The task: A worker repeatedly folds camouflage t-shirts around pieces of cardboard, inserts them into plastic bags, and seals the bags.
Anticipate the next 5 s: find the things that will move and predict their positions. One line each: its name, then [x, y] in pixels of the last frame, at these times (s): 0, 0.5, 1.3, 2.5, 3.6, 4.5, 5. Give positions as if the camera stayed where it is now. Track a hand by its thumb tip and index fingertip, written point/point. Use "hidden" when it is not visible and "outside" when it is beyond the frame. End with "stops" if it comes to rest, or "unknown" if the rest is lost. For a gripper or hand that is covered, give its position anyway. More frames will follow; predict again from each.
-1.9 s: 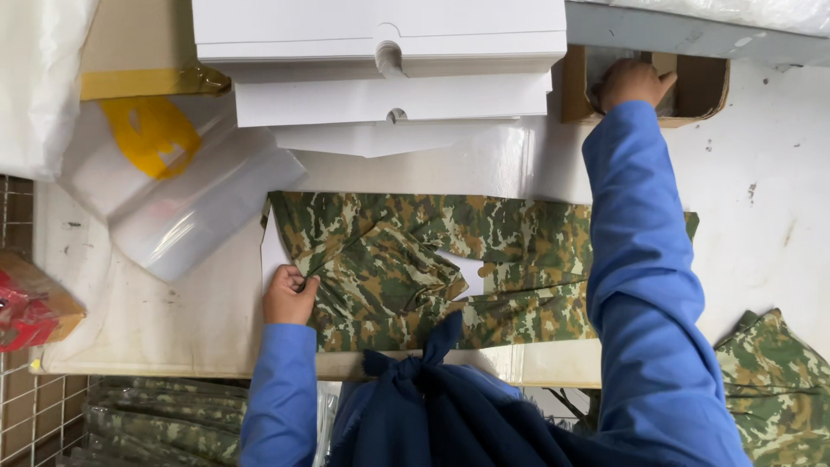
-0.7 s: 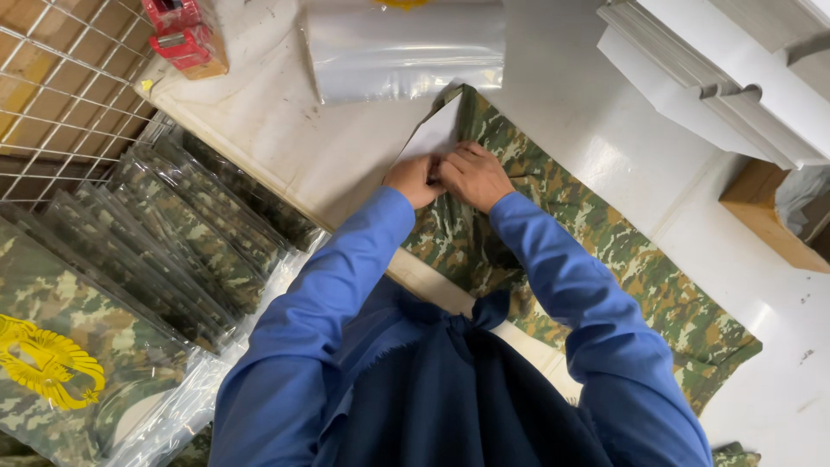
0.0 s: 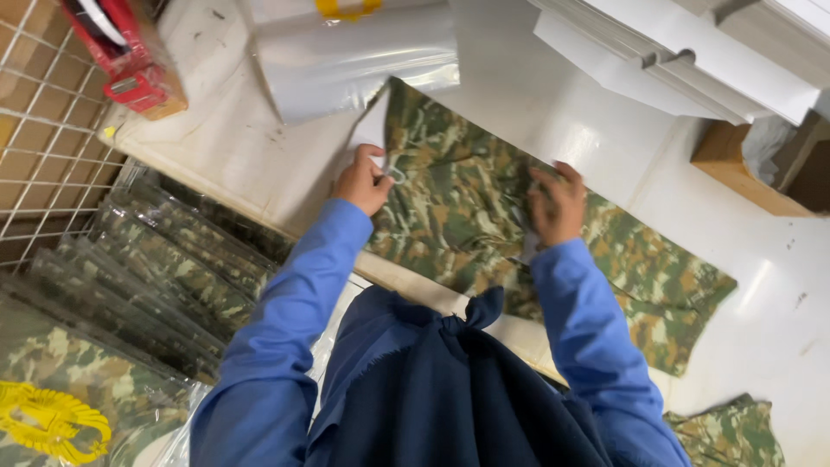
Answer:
camouflage t-shirt: [532, 233] [522, 222] [466, 197] [477, 203] [550, 230] [550, 223] [562, 224]
white cardboard insert: [373, 132] [338, 147] [464, 89] [473, 84] hidden hidden hidden
clear plastic bag with yellow emblem: [357, 52] [357, 52] [357, 52] [357, 52] [357, 52] [364, 9] [376, 30]
small clear plastic clip: [393, 173] [365, 160] hidden hidden hidden hidden hidden
left hand: [392, 185]/[382, 159] [507, 263]/[522, 216] [389, 183]/[403, 160] [423, 112]/[396, 84] [459, 176]/[476, 159] outside/[341, 1] [403, 98]/[395, 101]
right hand: [536, 198]/[538, 179] [708, 305]/[698, 296] [533, 119]/[536, 115] [527, 119]/[533, 105] [537, 252]/[555, 219] [552, 258]/[572, 230] [439, 165]/[447, 141]

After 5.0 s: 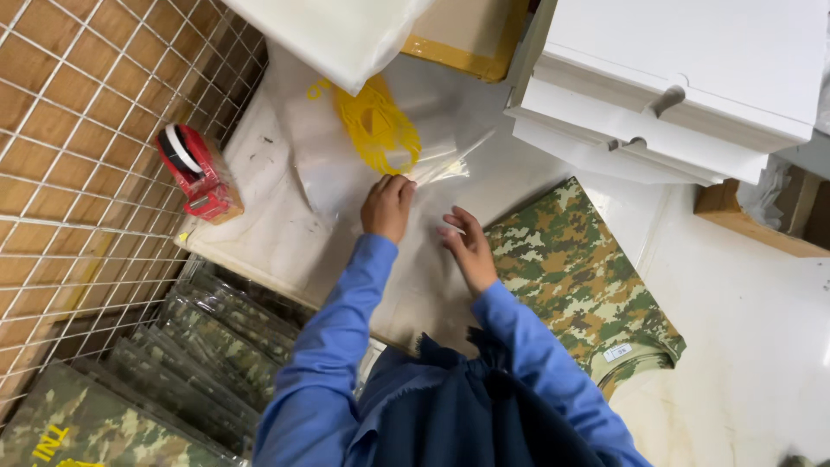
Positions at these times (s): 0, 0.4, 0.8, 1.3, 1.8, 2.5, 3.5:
camouflage t-shirt: [577, 285] [577, 285] [577, 285] [577, 285] [582, 282] [524, 316] [574, 281]
clear plastic bag with yellow emblem: [389, 136] [384, 161] [412, 159] [444, 155] [436, 140] [454, 159] [481, 151]
left hand: [416, 186]/[410, 188] [436, 232]/[426, 231] [429, 226]/[423, 223] [431, 215]/[429, 216] [430, 193]/[418, 174] [471, 227]/[485, 211] [448, 249]/[439, 253]
right hand: [453, 239]/[459, 216] [438, 224]/[436, 228] [432, 224]/[434, 231] [428, 222]/[430, 228] [470, 239]/[469, 211] [528, 252]/[527, 250] [478, 278]/[475, 249]

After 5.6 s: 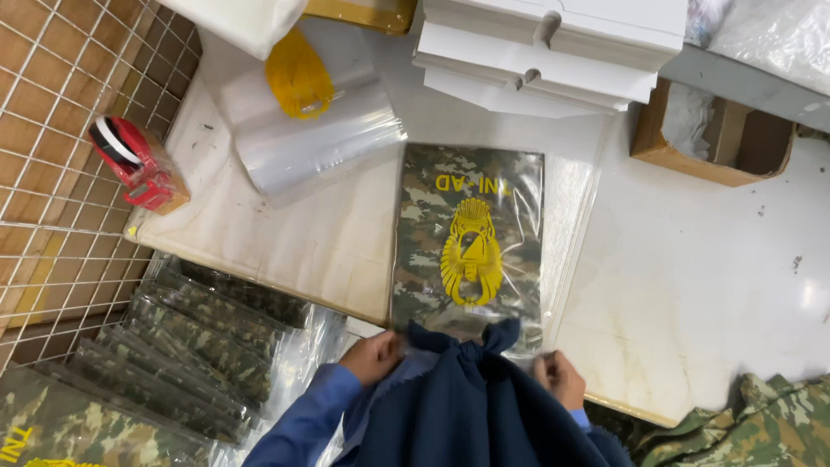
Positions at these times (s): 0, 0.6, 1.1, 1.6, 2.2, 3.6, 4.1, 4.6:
camouflage t-shirt: [469, 246] [467, 196] [464, 202] [456, 227] outside [139, 403] outside outside
clear plastic bag with yellow emblem: [469, 253] [471, 205] [473, 212] [457, 235] outside [146, 409] outside outside
camouflage t-shirt: hidden hidden hidden outside outside outside [559, 359] [554, 254]
left hand: [399, 361]/[395, 359] [468, 299]/[472, 280] [481, 335]/[499, 319] [446, 314]/[411, 298] outside outside outside unknown
right hand: [542, 374]/[551, 380] [570, 277]/[575, 269] [558, 291]/[555, 266] [526, 287]/[531, 260] [214, 457]/[210, 430] [302, 459]/[291, 435] [425, 422]/[446, 422] outside

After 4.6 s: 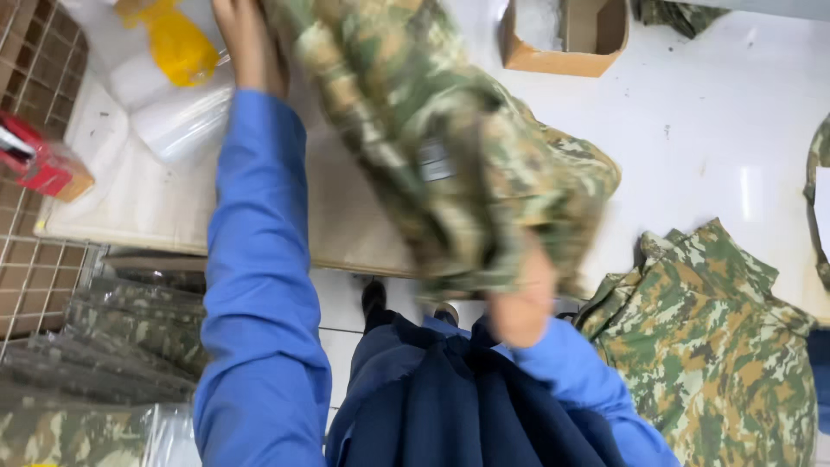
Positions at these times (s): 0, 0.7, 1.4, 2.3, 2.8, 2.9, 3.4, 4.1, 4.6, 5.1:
camouflage t-shirt: [454, 143] [428, 181] [443, 90] [443, 204] [450, 206] [452, 201] [452, 178] [434, 178] [419, 167] [431, 181]
white cardboard insert: hidden hidden hidden hidden hidden hidden hidden outside outside [372, 40]
right hand: [530, 262]/[507, 244] [566, 215]/[568, 215] [825, 188]/[786, 165] [557, 269]/[579, 255] [560, 122]/[585, 106] [562, 113]/[586, 98] [558, 139]/[578, 123] outside outside unknown

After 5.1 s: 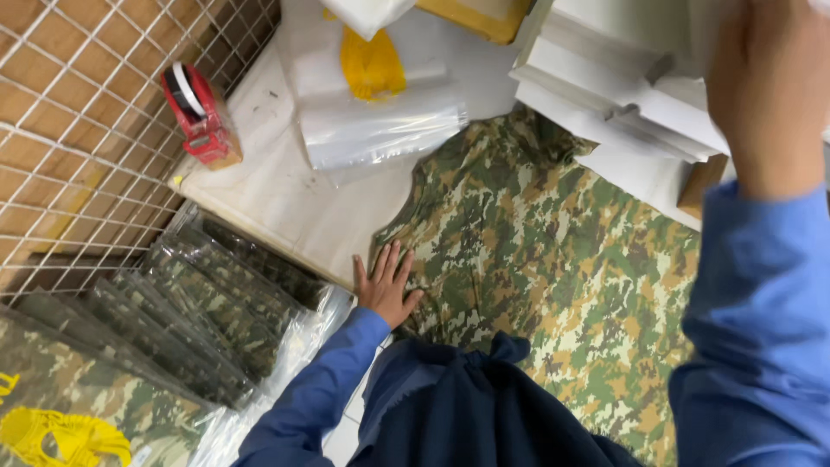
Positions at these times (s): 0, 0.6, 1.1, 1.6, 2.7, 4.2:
camouflage t-shirt: [545, 272] [605, 280] [592, 239] [615, 258] [607, 251] [574, 313]
white cardboard insert: [583, 143] [495, 257] [506, 261] [502, 245] [492, 242] [473, 286]
left hand: [423, 293]/[411, 253] [390, 249]/[396, 231] [422, 216]/[416, 218] [381, 294]/[365, 287] [438, 250]/[437, 230] [432, 216]/[445, 228]

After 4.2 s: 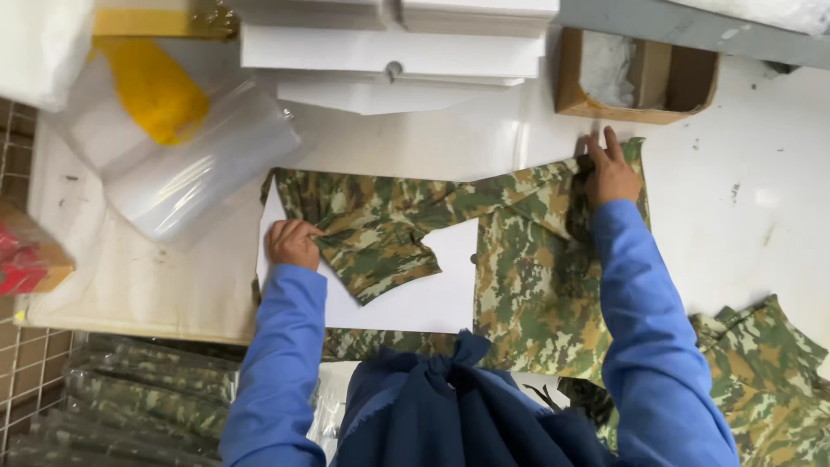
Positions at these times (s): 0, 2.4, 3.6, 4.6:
camouflage t-shirt: [499, 259] [499, 230] [487, 228] [500, 237]
white cardboard insert: [376, 285] [295, 239] [324, 241] [309, 203]
left hand: [305, 233]/[324, 241] [382, 237]/[363, 213] [417, 250]/[419, 231] [337, 234]/[327, 222]
right hand: [591, 175]/[584, 146] [432, 252]/[437, 243] [626, 266]/[646, 240] [342, 214]/[353, 220]

